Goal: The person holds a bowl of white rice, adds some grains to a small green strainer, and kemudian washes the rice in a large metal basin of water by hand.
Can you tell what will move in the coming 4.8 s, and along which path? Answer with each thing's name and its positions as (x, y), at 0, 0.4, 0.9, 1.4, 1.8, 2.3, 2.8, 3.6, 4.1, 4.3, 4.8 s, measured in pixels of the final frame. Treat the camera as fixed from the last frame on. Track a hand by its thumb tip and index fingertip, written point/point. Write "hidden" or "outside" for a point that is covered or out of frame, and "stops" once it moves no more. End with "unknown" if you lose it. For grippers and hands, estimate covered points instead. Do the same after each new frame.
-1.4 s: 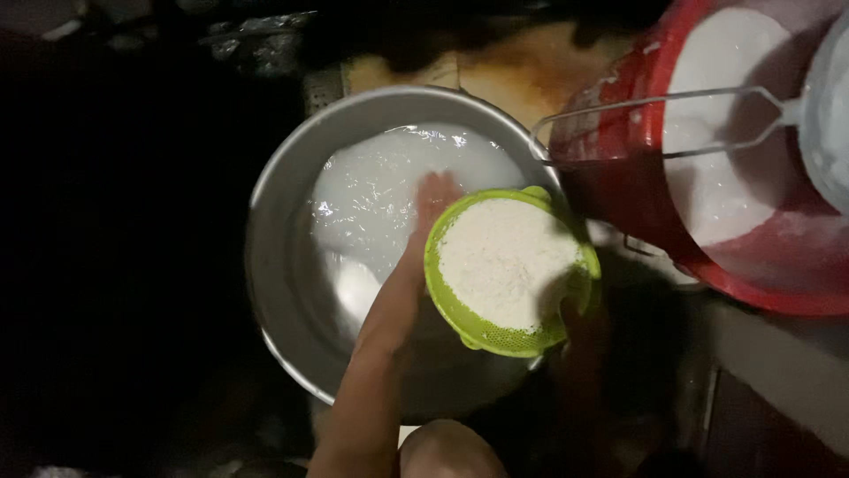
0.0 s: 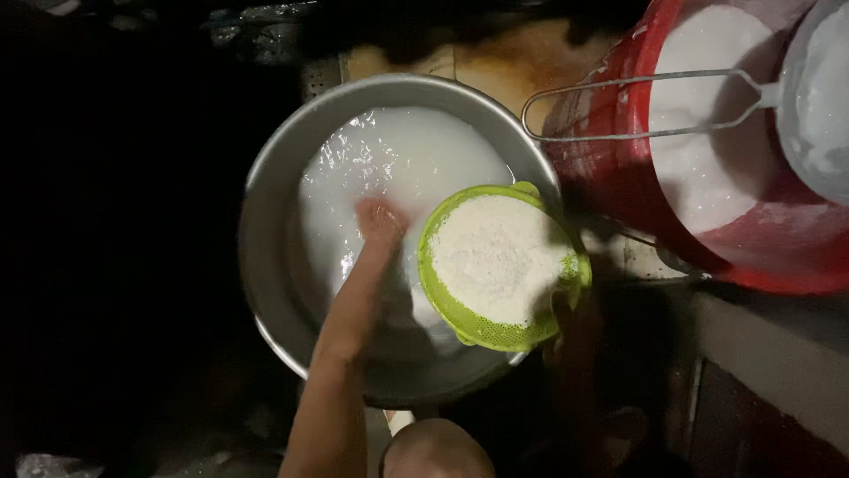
small green strainer with rice: (503, 267) (499, 267) (503, 243) (499, 232) (501, 261) (506, 264) (504, 241) (491, 232) (494, 258) (500, 256) (501, 248)
left hand: (412, 212)/(400, 205) (443, 190)/(452, 170) (404, 175)/(406, 187) (457, 215)/(451, 201) (417, 225)/(372, 201) (453, 191)/(458, 173) (427, 199)/(420, 202) (402, 215)/(366, 184) (420, 202)/(410, 197) (402, 169)/(420, 161) (436, 206)/(428, 204)
right hand: (551, 298)/(568, 285) (537, 299)/(568, 278) (549, 265)/(580, 250) (540, 258)/(576, 241) (545, 281)/(579, 265) (555, 292)/(587, 275) (525, 264)/(564, 237) (525, 264)/(564, 250) (544, 272)/(570, 252) (547, 277)/(570, 261) (542, 264)/(573, 243)

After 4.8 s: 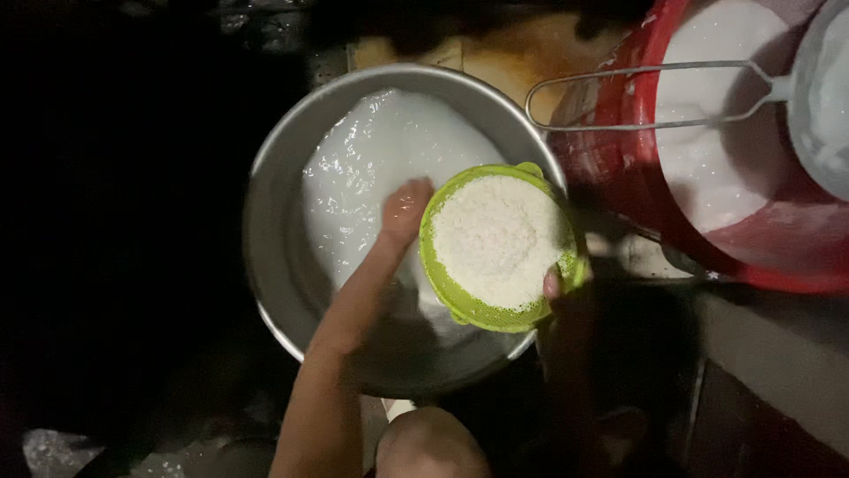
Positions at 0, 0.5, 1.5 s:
small green strainer with rice: (500, 247) (476, 231) (504, 259)
left hand: (438, 203)/(430, 201) (484, 244)/(493, 241) (448, 210)/(446, 183)
right hand: (541, 264)/(574, 244) (522, 242)/(547, 232) (550, 299)/(581, 271)

